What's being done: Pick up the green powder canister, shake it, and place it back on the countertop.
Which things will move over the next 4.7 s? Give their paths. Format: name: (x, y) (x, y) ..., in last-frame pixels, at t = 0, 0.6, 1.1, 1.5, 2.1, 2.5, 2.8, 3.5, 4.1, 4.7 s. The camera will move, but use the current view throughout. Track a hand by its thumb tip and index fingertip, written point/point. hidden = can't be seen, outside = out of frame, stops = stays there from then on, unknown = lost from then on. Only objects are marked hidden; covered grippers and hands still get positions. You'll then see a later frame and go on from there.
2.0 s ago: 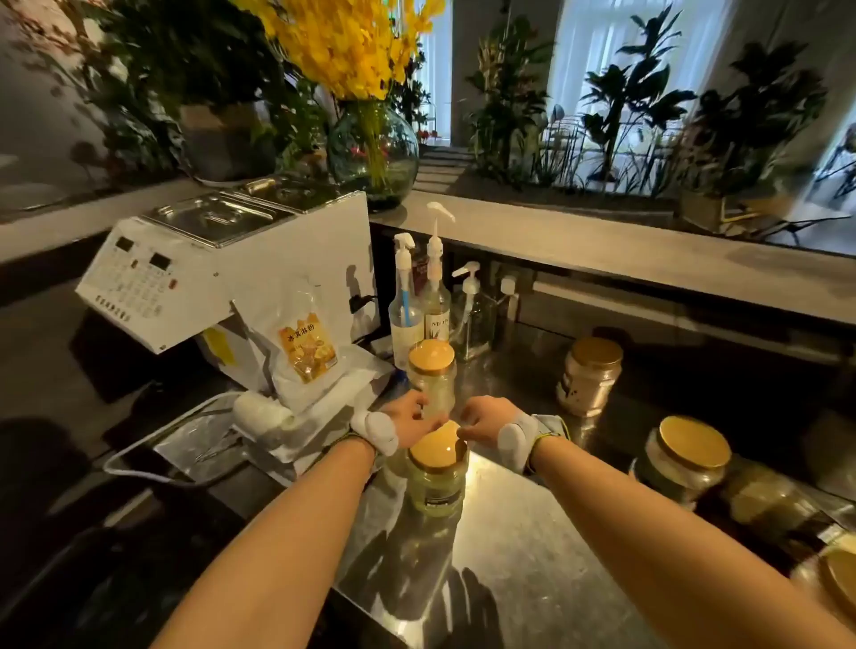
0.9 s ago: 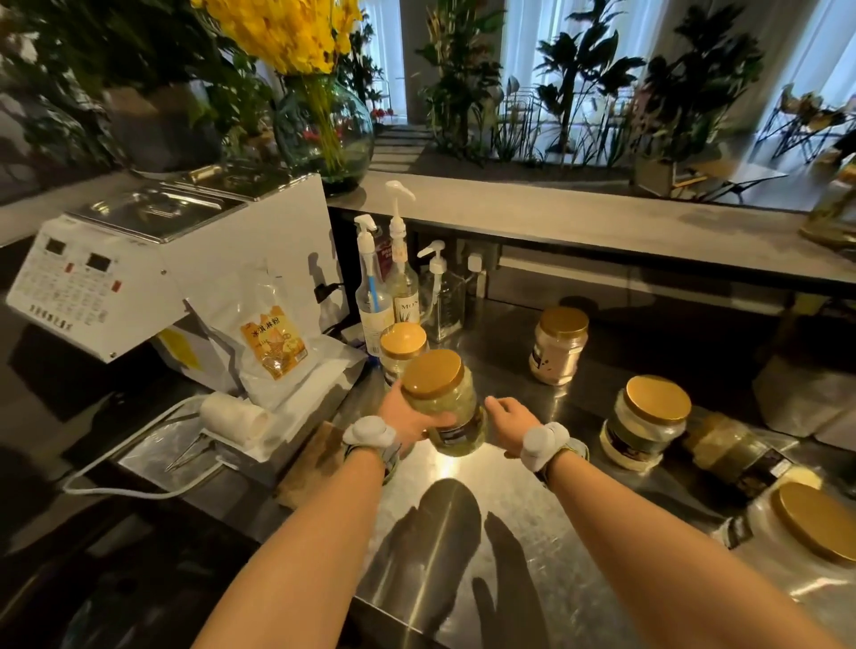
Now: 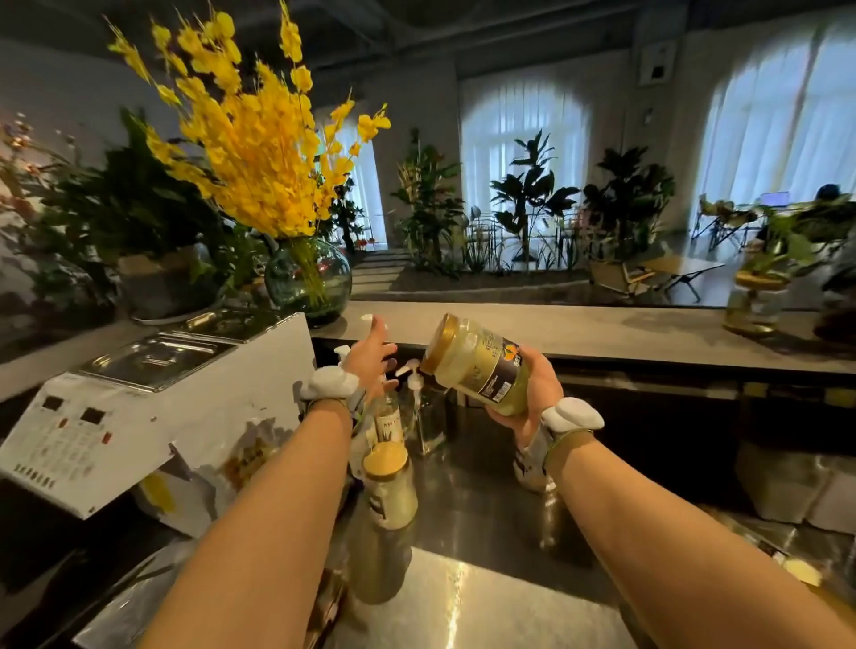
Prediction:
green powder canister with gold lid: (477, 364) (475, 376) (475, 380) (470, 386) (479, 387) (485, 383) (487, 376) (477, 377) (481, 394) (492, 444)
left hand: (382, 312)/(390, 334) (438, 364)/(443, 331) (431, 316)/(429, 327) (440, 331)/(433, 351) (449, 337)/(443, 342) (462, 345)/(451, 345) (467, 348)/(460, 332) (469, 336)/(464, 332) (418, 358)/(461, 369) (460, 416)/(466, 439)
right hand: (515, 350)/(500, 358) (511, 355)/(500, 363) (512, 362)/(495, 373) (507, 362)/(493, 375) (514, 368)/(498, 380) (518, 362)/(501, 373) (520, 360)/(499, 371) (512, 364)/(483, 378) (520, 391)/(483, 399) (513, 414)/(479, 439)

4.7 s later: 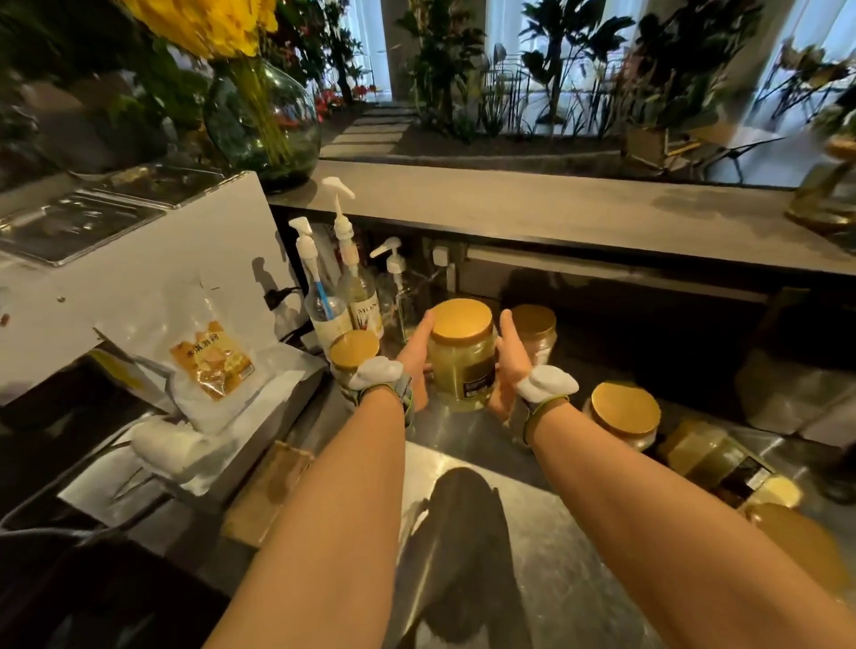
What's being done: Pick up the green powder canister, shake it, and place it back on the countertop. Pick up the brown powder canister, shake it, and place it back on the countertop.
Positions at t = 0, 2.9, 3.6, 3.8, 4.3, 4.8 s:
green powder canister with gold lid: (463, 353) (441, 352) stops
brown powder canister with gold lid: (532, 335) (492, 412) (423, 324) (410, 290) (416, 248) (422, 264)
left hand: (434, 312)/(443, 336) (460, 385)/(464, 404) (372, 258)/(398, 302) (402, 219)/(366, 224) (410, 206)/(376, 196) (399, 185)/(384, 210)
right hand: (498, 312)/(457, 336) (485, 425)/(511, 402) (416, 351)/(443, 305) (393, 306)/(423, 270) (461, 248)/(446, 258) (450, 251)/(455, 262)

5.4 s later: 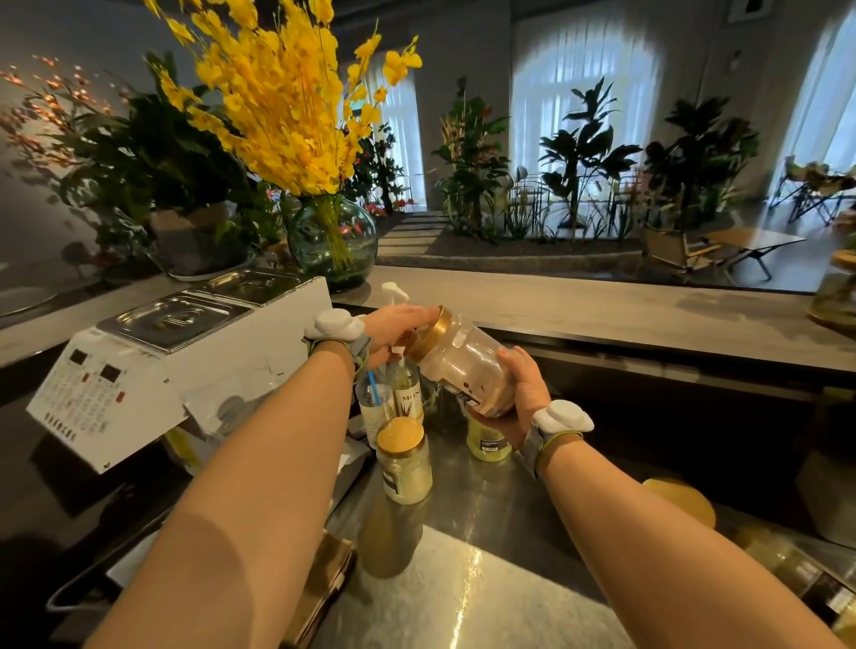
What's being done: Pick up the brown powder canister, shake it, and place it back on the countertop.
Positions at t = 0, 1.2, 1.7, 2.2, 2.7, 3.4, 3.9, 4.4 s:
brown powder canister with gold lid: (463, 361) (465, 369) (466, 377) (471, 381) (470, 381) (472, 382) (479, 373) (503, 393)
left hand: (439, 318)/(434, 320) (436, 346)/(443, 314) (437, 322)/(424, 336) (432, 372)/(438, 336) (445, 329)/(431, 341) (460, 332)/(445, 344) (468, 330)/(456, 319) (487, 359)/(488, 375)
right hand: (489, 350)/(497, 352) (490, 359)/(502, 356) (488, 364)/(497, 365) (496, 373)/(509, 367) (492, 369)/(503, 367) (496, 369)/(506, 367) (514, 361)/(501, 375) (542, 386)/(526, 402)

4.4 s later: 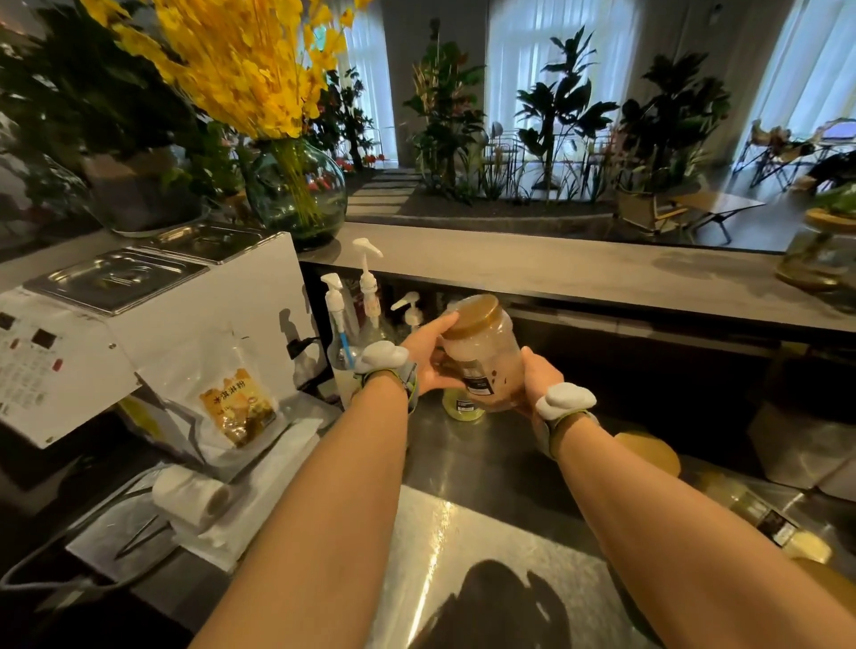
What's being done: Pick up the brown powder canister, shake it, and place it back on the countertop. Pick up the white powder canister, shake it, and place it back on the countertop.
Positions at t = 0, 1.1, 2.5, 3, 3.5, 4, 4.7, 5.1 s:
brown powder canister with gold lid: (481, 353) (521, 387) (533, 386) stops
white powder canister with gold lid: (379, 422) (379, 422) (379, 417) (391, 425) (432, 359) (452, 346) (456, 350) (461, 352)
left hand: (465, 319)/(466, 335) (512, 378)/(497, 388) (392, 435)/(356, 405) (403, 435)/(375, 409) (432, 378)/(419, 353) (409, 293)/(405, 311) (430, 328)/(440, 296) (438, 309)/(435, 299)
right hand: (520, 345)/(503, 362) (542, 379)/(544, 394) (424, 444)/(421, 428) (439, 432)/(441, 435) (479, 362)/(444, 371) (495, 346)/(469, 361) (497, 340)/(476, 354) (504, 345)/(484, 357)

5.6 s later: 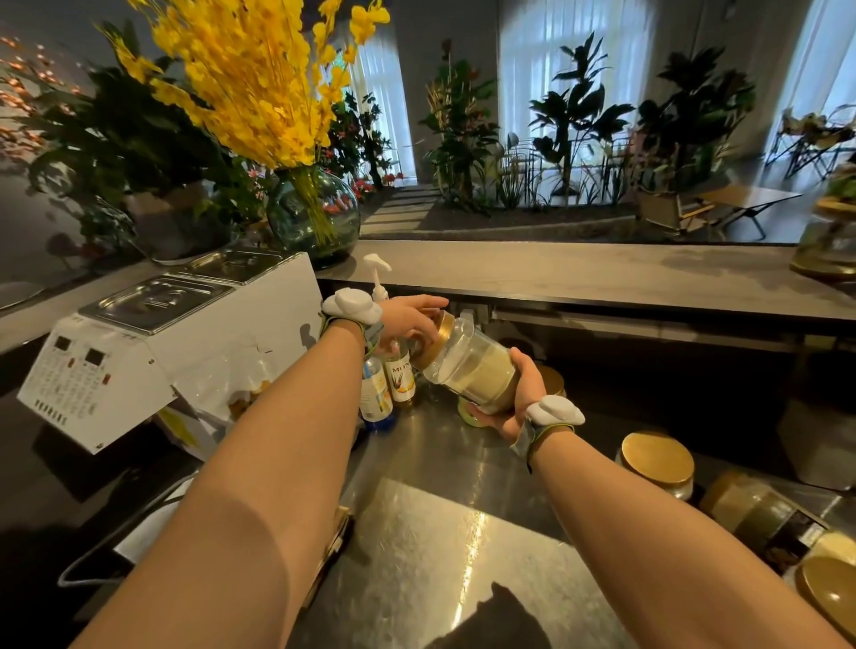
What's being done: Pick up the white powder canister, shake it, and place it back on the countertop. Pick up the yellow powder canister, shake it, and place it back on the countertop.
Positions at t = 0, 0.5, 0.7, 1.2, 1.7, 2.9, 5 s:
white powder canister with gold lid: (468, 361) (470, 365) (469, 365) (468, 361) (470, 352) (559, 362) (602, 409)
left hand: (441, 337)/(445, 306) (448, 321)/(433, 316) (451, 327)/(433, 327) (450, 330)/(444, 308) (466, 315)/(443, 310) (539, 331)/(534, 347) (607, 428)/(595, 422)
right hand: (506, 351)/(491, 363) (511, 356)/(497, 368) (508, 355)/(493, 367) (505, 346)/(489, 359) (512, 344)/(493, 359) (597, 354)/(570, 372) (666, 420)/(681, 439)

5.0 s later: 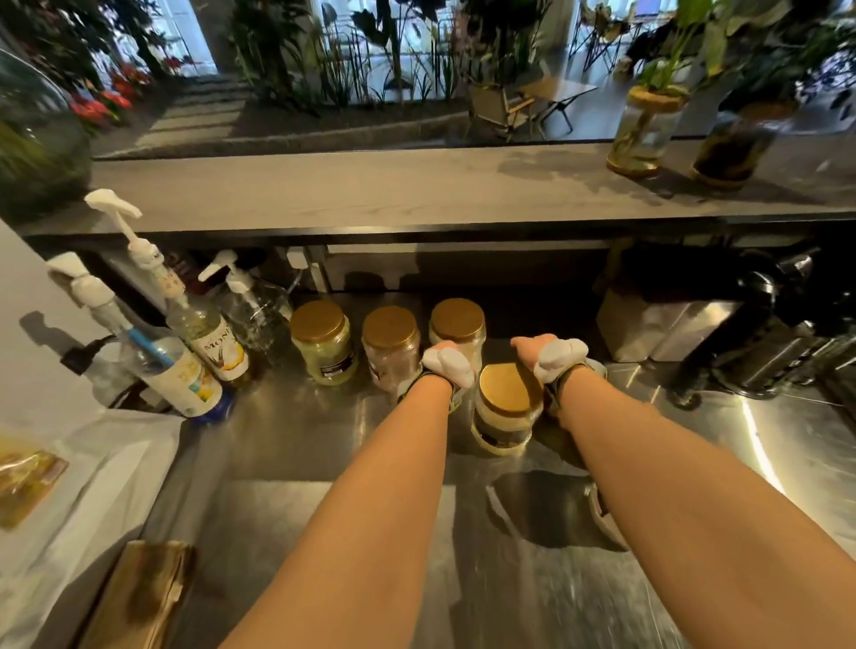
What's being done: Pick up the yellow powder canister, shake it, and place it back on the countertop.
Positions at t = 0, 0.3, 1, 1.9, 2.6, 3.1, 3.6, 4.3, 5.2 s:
yellow powder canister with gold lid: (506, 407) (509, 413) (389, 462) (227, 382) (229, 390) (224, 398) (234, 388) (239, 403) (227, 415)
left hand: (463, 368)/(452, 361) (493, 421)/(464, 377) (417, 412)/(354, 359) (158, 281)/(183, 302) (211, 315)/(204, 301) (209, 307)/(202, 316) (212, 288)/(198, 303) (240, 335)/(229, 287) (246, 339)/(229, 302)
right hand: (516, 343)/(529, 355) (538, 359)/(538, 385) (454, 378)/(435, 399) (324, 309)/(292, 329) (322, 311)/(300, 332) (318, 308)/(298, 331) (322, 311)/(300, 332) (329, 317)/(305, 336) (325, 322)/(305, 339)

